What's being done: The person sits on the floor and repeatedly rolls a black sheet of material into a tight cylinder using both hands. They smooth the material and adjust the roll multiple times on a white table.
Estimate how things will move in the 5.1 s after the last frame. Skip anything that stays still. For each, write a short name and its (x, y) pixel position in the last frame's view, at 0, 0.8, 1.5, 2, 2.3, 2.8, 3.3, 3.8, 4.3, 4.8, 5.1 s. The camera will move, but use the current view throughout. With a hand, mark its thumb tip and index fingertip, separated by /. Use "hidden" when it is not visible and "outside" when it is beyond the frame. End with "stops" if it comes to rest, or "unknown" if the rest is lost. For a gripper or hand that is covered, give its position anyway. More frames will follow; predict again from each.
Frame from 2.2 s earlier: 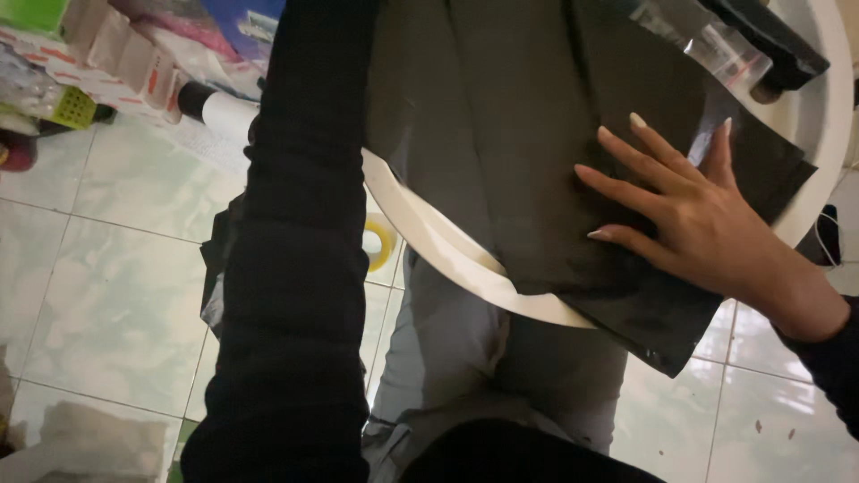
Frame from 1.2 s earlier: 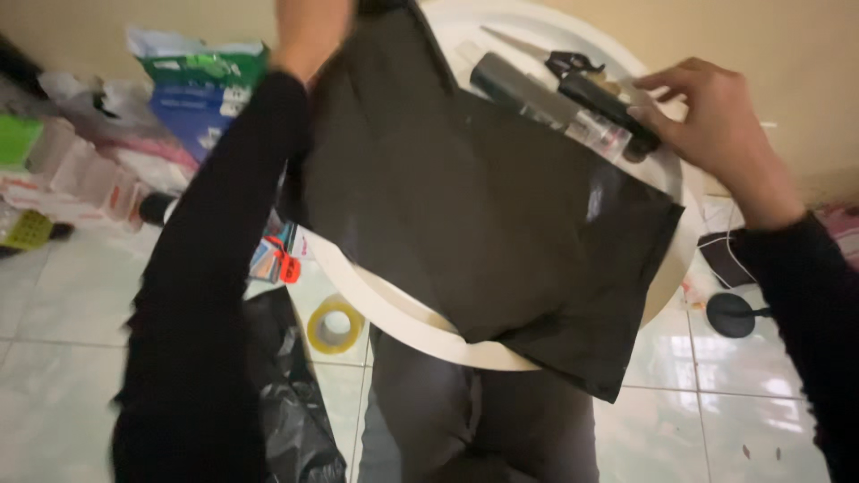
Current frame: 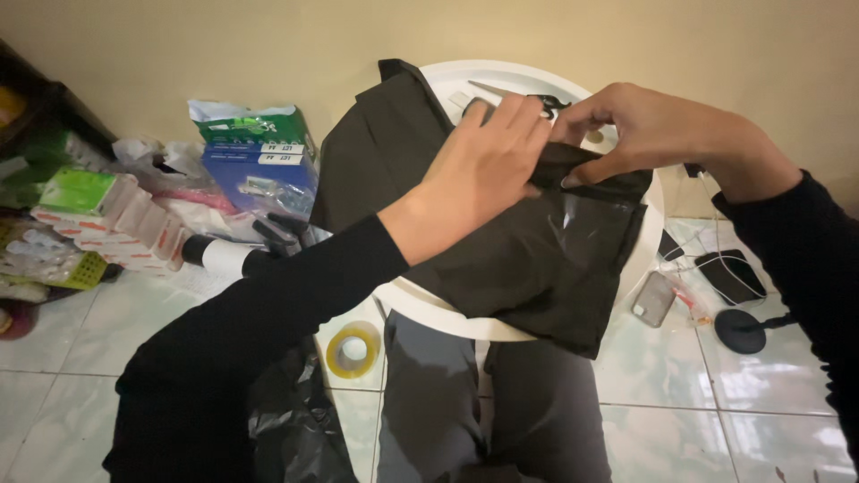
black plastic bag roll: (570, 164) (513, 183) (510, 214) (491, 254) (477, 269) (481, 285) (499, 288) (512, 295) (527, 281) (538, 271) (518, 275)
left hand: (537, 186)/(526, 128) (465, 205)/(472, 192) (490, 234)/(489, 203) (442, 215)/(510, 168) (501, 284)/(482, 248) (486, 304)/(448, 302) (522, 325)/(468, 298) (507, 324)/(483, 304) (541, 346)/(523, 347) (521, 292)/(523, 295) (513, 295)/(506, 311)
right hand: (566, 182)/(553, 170) (530, 218)/(533, 182) (539, 198)/(518, 180) (507, 263)/(493, 235) (492, 239)/(500, 246) (508, 251)/(466, 236) (542, 254)/(545, 277) (614, 233)/(524, 166) (550, 300)/(478, 237) (553, 263)/(527, 247) (567, 317)/(556, 263)

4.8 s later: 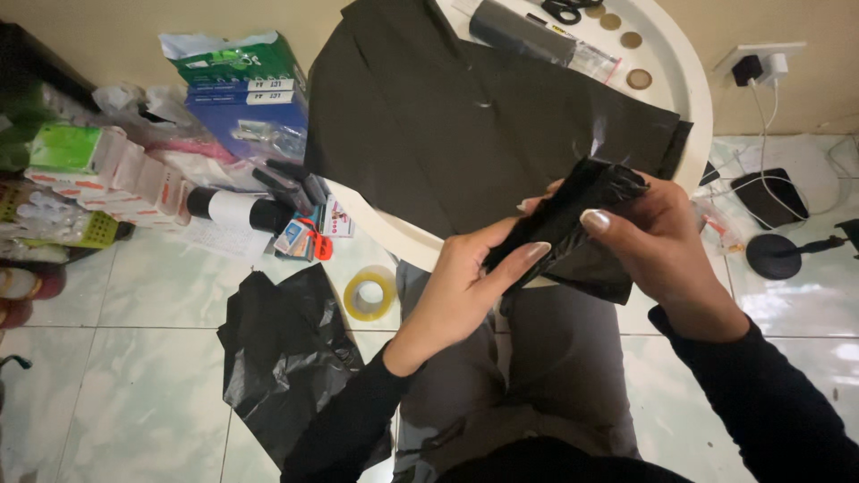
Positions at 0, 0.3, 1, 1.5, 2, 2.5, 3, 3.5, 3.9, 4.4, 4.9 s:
black plastic bag roll: (564, 225) (542, 232) (546, 313) (550, 314) (553, 268) (551, 196) (552, 193) (522, 203) (504, 206) stops
folded black plastic sheet: (443, 114) (443, 114) (443, 114) (443, 114) (443, 114) (470, 136) (438, 102) (457, 136) (447, 131) (452, 134) (454, 138)
left hand: (542, 247)/(544, 249) (533, 251)/(524, 268) (556, 360)/(552, 294) (554, 359)/(555, 314) (547, 306)/(549, 245) (478, 134)/(473, 80) (545, 153)/(575, 157) (466, 163)/(460, 99) (461, 145)/(459, 82) (460, 145)/(459, 83) unknown
right hand: (582, 213)/(549, 193) (596, 276)/(586, 213) (587, 302)/(562, 300) (578, 344)/(555, 313) (596, 291)/(580, 274) (581, 204)/(571, 176) (601, 168)/(590, 174) (537, 203)/(534, 183) (518, 198)/(508, 180) stops

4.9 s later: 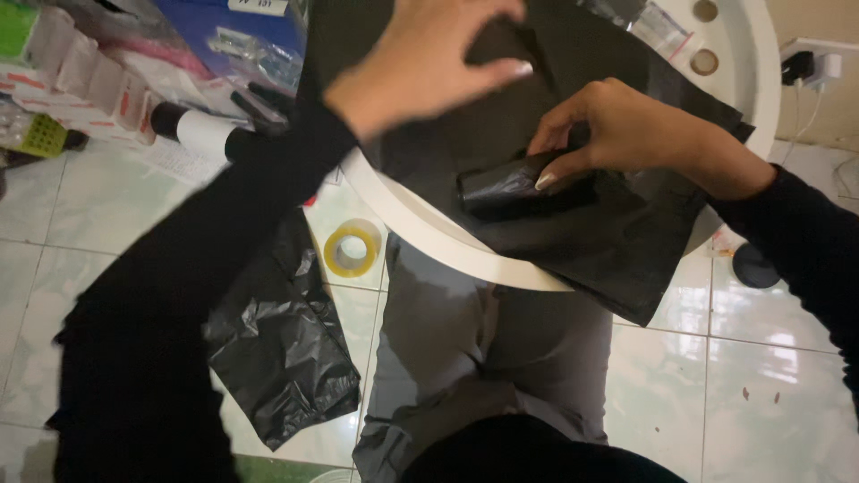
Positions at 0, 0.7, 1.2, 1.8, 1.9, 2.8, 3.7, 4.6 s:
black plastic bag roll: (526, 185) (536, 183) (532, 181) (533, 191) (532, 189) (516, 175) (510, 166) (541, 195)
folded black plastic sheet: (486, 94) (495, 75) (487, 78) (493, 79) (487, 75) (486, 69) (472, 65) (490, 70)
right hand: (546, 184)/(535, 158) (550, 182)/(550, 164) (549, 183)/(546, 166) (546, 205)/(558, 199) (544, 204)/(552, 194) (547, 174)/(534, 164) (539, 157)/(526, 153) (546, 204)/(538, 182)

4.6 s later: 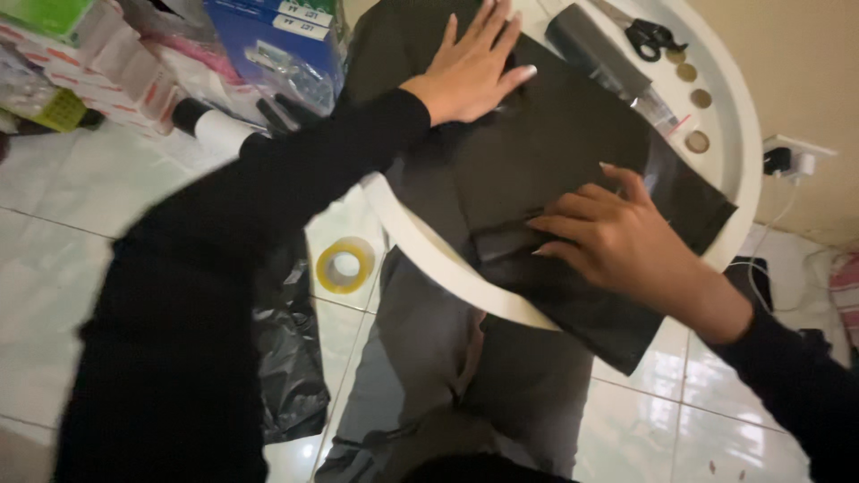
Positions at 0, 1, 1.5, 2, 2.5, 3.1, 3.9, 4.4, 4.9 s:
black plastic bag roll: (537, 239) (534, 223) (516, 218) (516, 208) (511, 189) (506, 181) (503, 160) (523, 201) (529, 219)
folded black plastic sheet: (503, 121) (498, 119) (483, 118) (486, 117) (476, 109) (477, 105) (468, 86) (495, 98) (478, 109)
left hand: (528, 72)/(522, 19) (535, 89)/(532, 33) (532, 88)/(531, 27) (532, 89)/(532, 29) (531, 90)/(530, 31) (534, 89)/(532, 30) (536, 88)/(534, 24) (465, 83)/(460, 46) (436, 114)/(439, 80)
right hand: (541, 248)/(536, 226) (544, 222)/(528, 203) (530, 207)/(516, 189) (538, 214)/(528, 196) (529, 175)/(516, 168) (528, 182)/(518, 165) (524, 176)/(514, 150) (540, 218)/(526, 193) (545, 235)/(528, 200)

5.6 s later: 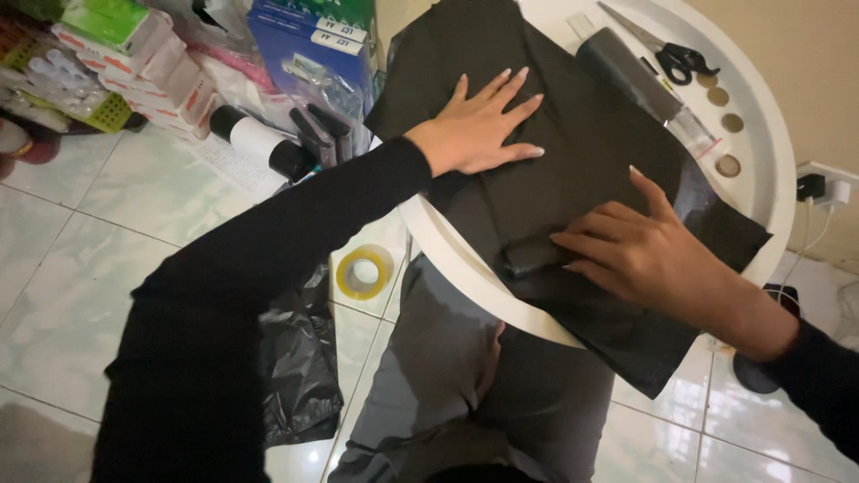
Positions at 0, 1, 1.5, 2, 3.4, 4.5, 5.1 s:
black plastic bag roll: (558, 252) (562, 261) (557, 263) (554, 262) (544, 230) (537, 200) (530, 184)
folded black plastic sheet: (510, 141) (526, 151) (521, 152) (514, 154) (513, 137) (497, 120) (497, 114)
left hand: (541, 151)/(540, 94) (530, 123)/(531, 62) (538, 163)/(548, 98) (535, 165)/(540, 99) (532, 141)/(534, 95) (525, 156)/(534, 101) (524, 160)/(534, 103)
right hand: (575, 264)/(561, 241) (580, 273)/(562, 251) (574, 277)/(557, 253) (572, 277)/(557, 248) (564, 238)/(551, 221) (556, 207)/(541, 185) (560, 170)/(549, 172)

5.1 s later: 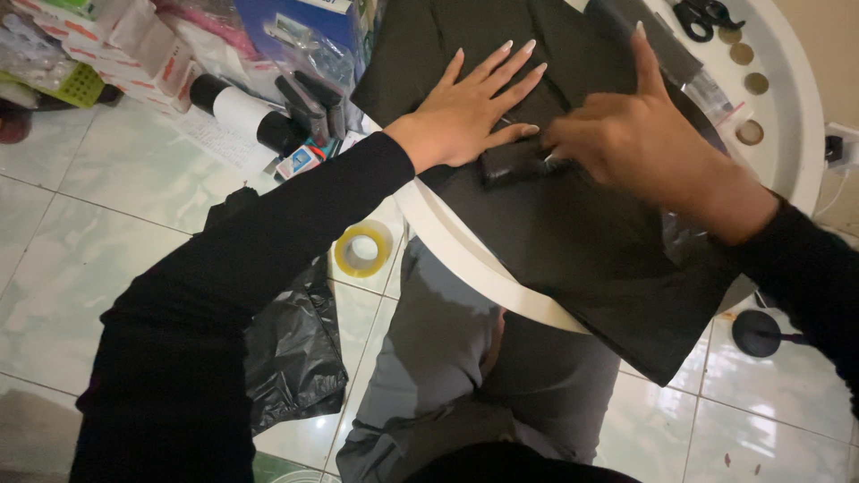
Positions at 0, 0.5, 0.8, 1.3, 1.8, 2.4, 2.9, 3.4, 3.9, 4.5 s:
black plastic bag roll: (540, 158) (547, 159) (553, 173) (567, 205) (563, 189) (548, 186) (554, 163) (544, 156) (547, 143) (538, 133)
folded black plastic sheet: (503, 81) (511, 77) (511, 85) (529, 122) (533, 108) (520, 105) (521, 95) (512, 92) (517, 92) (514, 84)
left hand: (532, 132)/(544, 68) (538, 123)/(549, 50) (530, 91)/(545, 55) (563, 141)/(571, 65) (562, 144)/(571, 70) (557, 143)/(566, 71) (548, 90)/(563, 38) (542, 98)/(553, 59) (536, 112)/(549, 76) (533, 84)/(520, 33)
right hand: (572, 142)/(560, 145) (563, 153)/(553, 148) (579, 171)/(565, 162) (596, 199)/(585, 200) (586, 184)/(573, 179) (567, 206)/(553, 168) (578, 162)/(565, 146) (561, 141)/(553, 128) (574, 145)/(560, 131) (549, 113)/(544, 110)

